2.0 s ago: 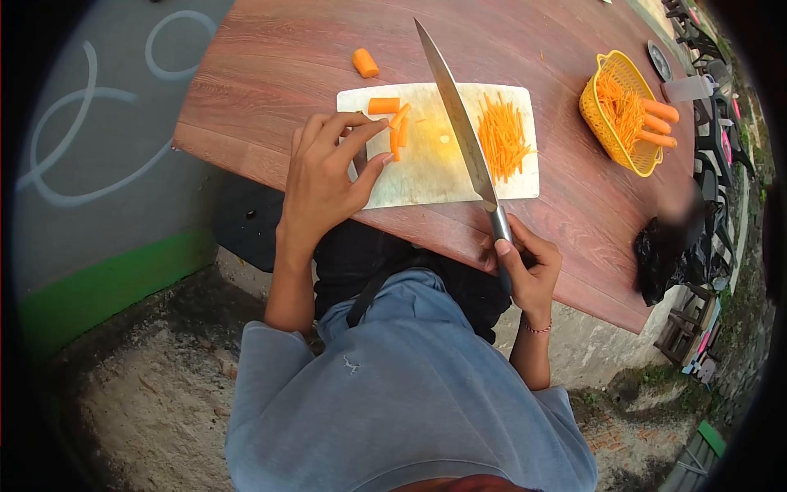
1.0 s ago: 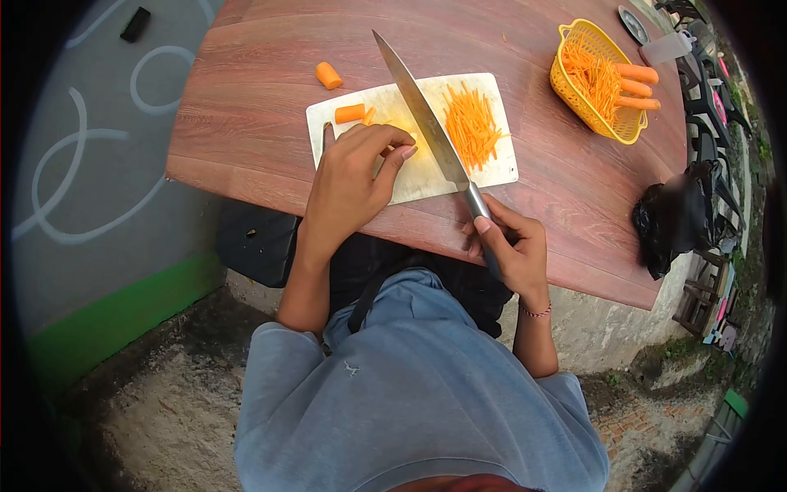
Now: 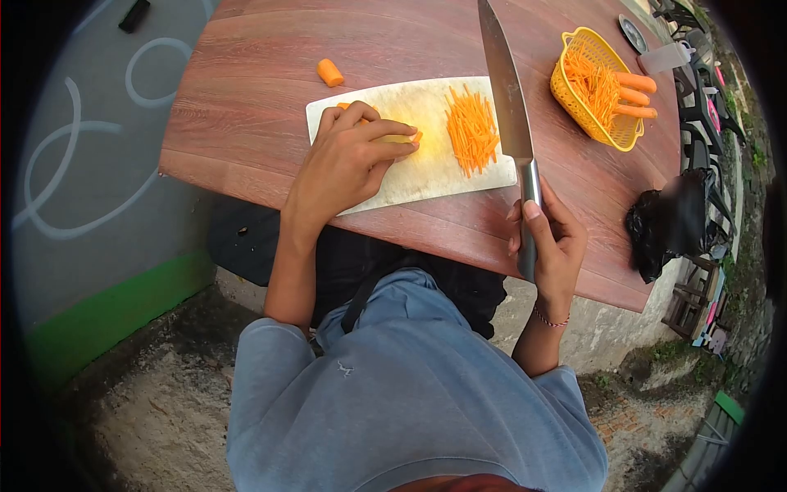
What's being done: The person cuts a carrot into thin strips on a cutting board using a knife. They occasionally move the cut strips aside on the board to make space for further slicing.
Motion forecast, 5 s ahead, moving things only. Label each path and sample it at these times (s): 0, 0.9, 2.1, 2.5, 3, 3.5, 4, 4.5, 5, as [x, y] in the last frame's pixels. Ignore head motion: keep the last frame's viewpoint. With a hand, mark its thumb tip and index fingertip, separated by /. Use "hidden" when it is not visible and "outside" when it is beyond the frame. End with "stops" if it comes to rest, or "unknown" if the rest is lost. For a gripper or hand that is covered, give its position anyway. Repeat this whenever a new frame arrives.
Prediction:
large steel chef's knife: [519, 135] [440, 158] [424, 148] [436, 157] [434, 160] [433, 163] [435, 142] [430, 151] [429, 150]
left hand: [393, 159]/[410, 146] [410, 156]/[411, 145] [408, 164]/[412, 149] stops
right hand: [524, 203]/[527, 168] [459, 215]/[456, 184] [434, 202]/[442, 169] [450, 211]/[453, 186] [447, 218]/[451, 190] [444, 223]/[449, 194] [449, 197]/[451, 172] [445, 206]/[446, 179] [443, 206]/[447, 175]

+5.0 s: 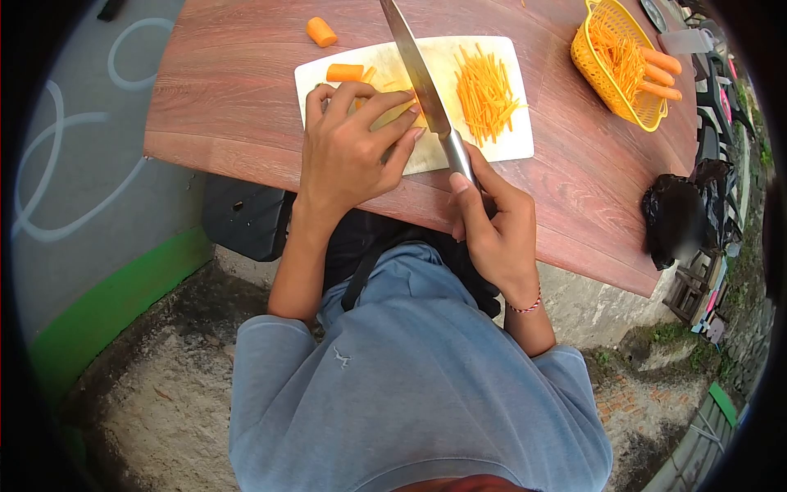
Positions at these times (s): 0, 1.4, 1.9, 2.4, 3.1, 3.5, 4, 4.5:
large steel chef's knife: [437, 116] [428, 93] [440, 113] [435, 121] [424, 83] [436, 70] [388, 125] [392, 128]
flat carrot slice: [417, 109] [421, 112] [419, 108] [418, 108] [421, 113] [417, 111] [436, 130] [436, 130]
left hand: [409, 133]/[413, 114] [413, 132]/[414, 111] [414, 134]/[412, 113] [415, 135]/[411, 114] [415, 133]/[412, 113] [411, 131]/[410, 116] [386, 153]/[387, 127] [426, 180]/[410, 130]
right hand: [453, 180]/[457, 144] [443, 153]/[446, 126] [455, 178]/[457, 147] [441, 186]/[450, 151] [440, 137]/[440, 113] [445, 131]/[450, 103] [430, 204]/[431, 159] [435, 211]/[433, 167]

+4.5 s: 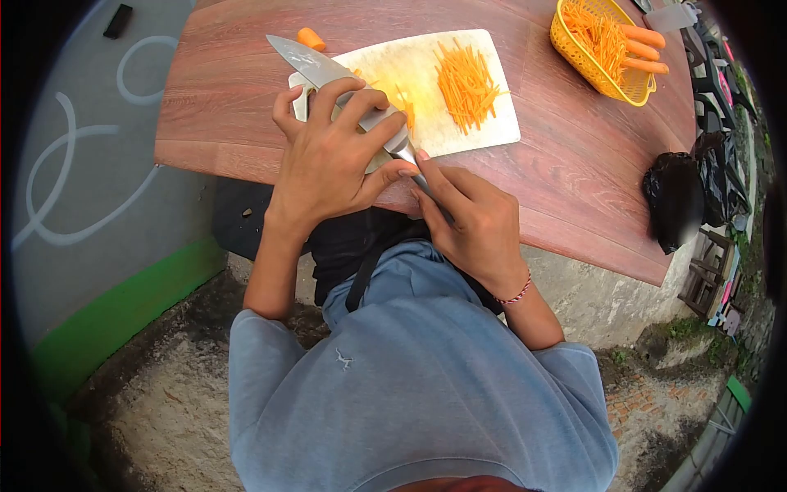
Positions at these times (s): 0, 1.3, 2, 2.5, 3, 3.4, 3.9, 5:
large steel chef's knife: [375, 119] [411, 146] [409, 124] [449, 106] [432, 111] [433, 110] [434, 109] [427, 107]
flat carrot slice: hidden [350, 114] [350, 114] [350, 114] [347, 111] [346, 111] [359, 116] [404, 106]
left hand: [410, 166]/[394, 122] [362, 139]/[337, 138] outside/[524, 456] [442, 404]/[500, 363] [357, 124]/[338, 104] [355, 124]/[328, 105] [365, 126]/[353, 104] [402, 120]/[401, 111]
right hand: [422, 196]/[415, 152] [434, 216]/[432, 178] [433, 181]/[429, 150] [463, 165]/[462, 135] [445, 171]/[449, 135] [448, 171]/[449, 134] [444, 172]/[449, 138] [453, 170]/[454, 134]

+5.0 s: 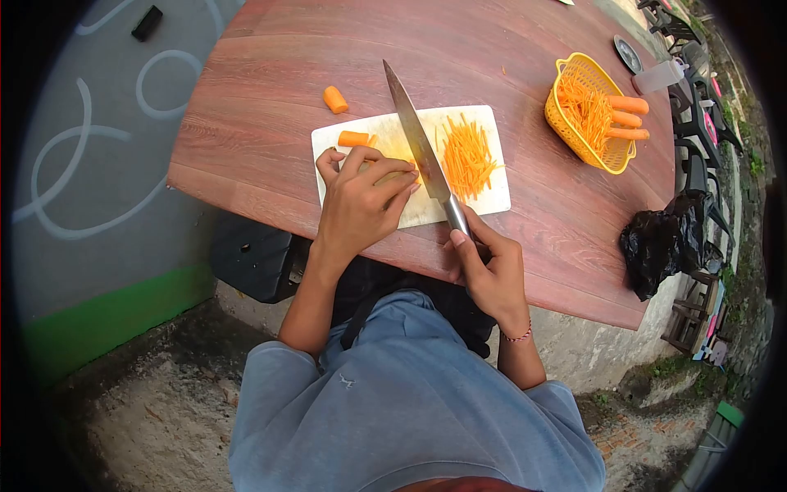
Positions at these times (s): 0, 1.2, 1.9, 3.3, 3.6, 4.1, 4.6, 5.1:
large steel chef's knife: [434, 178] [429, 158] [432, 167] [446, 162] [429, 169] [428, 172] [431, 158] [428, 170]
right hand: [452, 235]/[455, 203] [455, 213]/[456, 188] [453, 228]/[457, 201] [461, 218]/[464, 192] [447, 227]/[452, 198] [442, 236]/[450, 203] [447, 212]/[453, 183] [440, 232]/[448, 200]

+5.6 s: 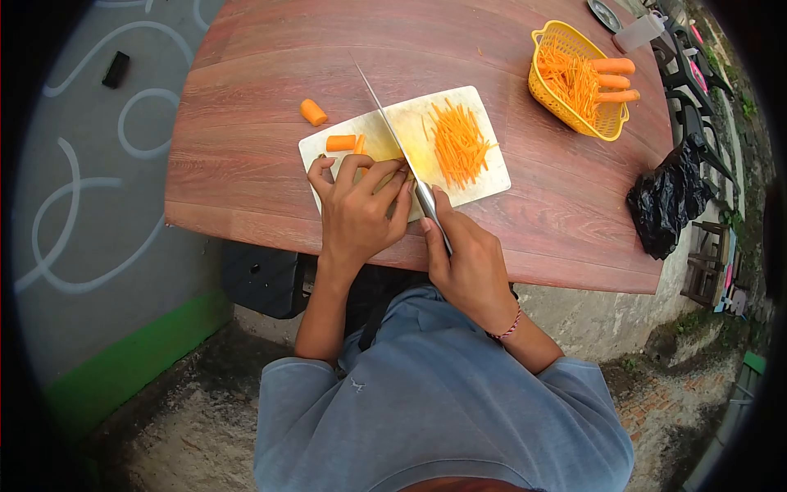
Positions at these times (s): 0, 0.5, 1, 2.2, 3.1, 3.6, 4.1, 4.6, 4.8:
large steel chef's knife: [409, 167] [434, 146] [406, 171] [435, 169] [426, 150] [433, 155] [427, 156] [422, 166] [422, 168]
flat carrot slice: hidden hidden hidden [379, 182] [406, 161] [407, 173] stops
left hand: [404, 188]/[402, 175] [406, 186]/[402, 175] [378, 175]/[376, 172] [371, 188]/[372, 178] [408, 175]/[398, 159] [393, 179]/[406, 162] [405, 189]/[404, 179] [407, 184]/[404, 174] [407, 181]/[403, 172]
right hand: [425, 225]/[434, 187] [452, 204]/[456, 173] [431, 226]/[432, 194] [454, 223]/[459, 191] [454, 208]/[449, 174] [456, 209]/[452, 175] [451, 214]/[449, 181] [448, 226]/[447, 192] [449, 228]/[449, 191]

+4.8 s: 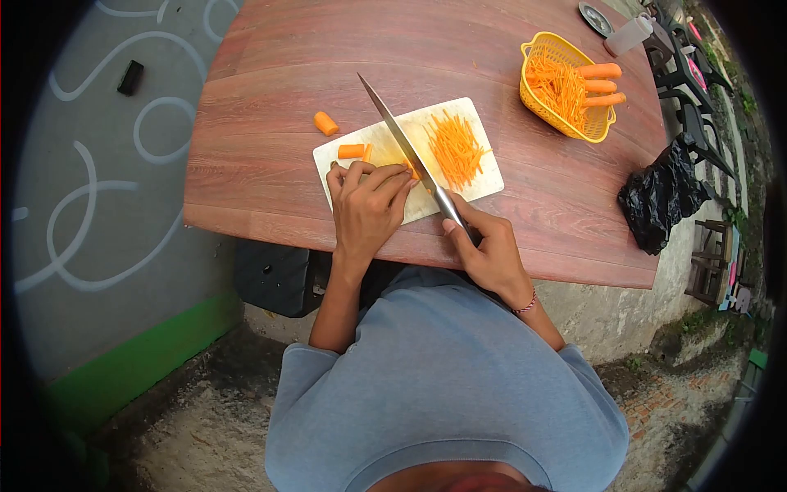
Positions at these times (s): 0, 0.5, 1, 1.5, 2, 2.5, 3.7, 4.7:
large steel chef's knife: [423, 172] [428, 191] [415, 153] [419, 172] [408, 163] [419, 168] [410, 159] [418, 179]
right hand: [448, 225]/[447, 192] [452, 242]/[451, 208] [441, 200]/[440, 174] [446, 220]/[445, 192] [425, 211]/[429, 176] [443, 216]/[441, 184] [429, 207]/[434, 175] [436, 231]/[438, 194]

